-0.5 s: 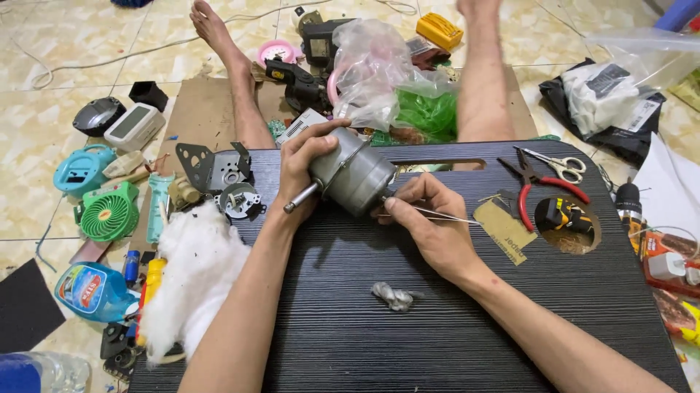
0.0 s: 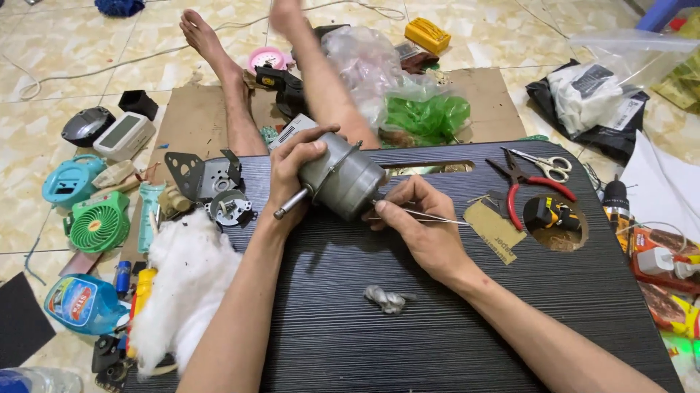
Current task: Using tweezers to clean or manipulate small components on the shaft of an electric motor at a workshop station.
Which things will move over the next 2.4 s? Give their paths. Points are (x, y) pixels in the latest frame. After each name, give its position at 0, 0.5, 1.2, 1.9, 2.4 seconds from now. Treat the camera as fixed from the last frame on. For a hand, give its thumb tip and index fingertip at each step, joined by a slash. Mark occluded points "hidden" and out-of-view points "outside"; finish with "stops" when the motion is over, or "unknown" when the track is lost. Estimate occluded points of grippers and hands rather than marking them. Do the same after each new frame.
metal tweezers: (422, 216) (422, 213) (419, 217) (412, 218) (407, 220)
left hand: (325, 148)/(338, 124) (321, 147)/(335, 119) (328, 145)/(343, 120) (325, 145)/(341, 117) (324, 139)/(342, 109)
right hand: (376, 205)/(387, 209) (378, 197)/(387, 201) (377, 199)/(386, 203) (368, 206)/(379, 207) (363, 206)/(372, 209)

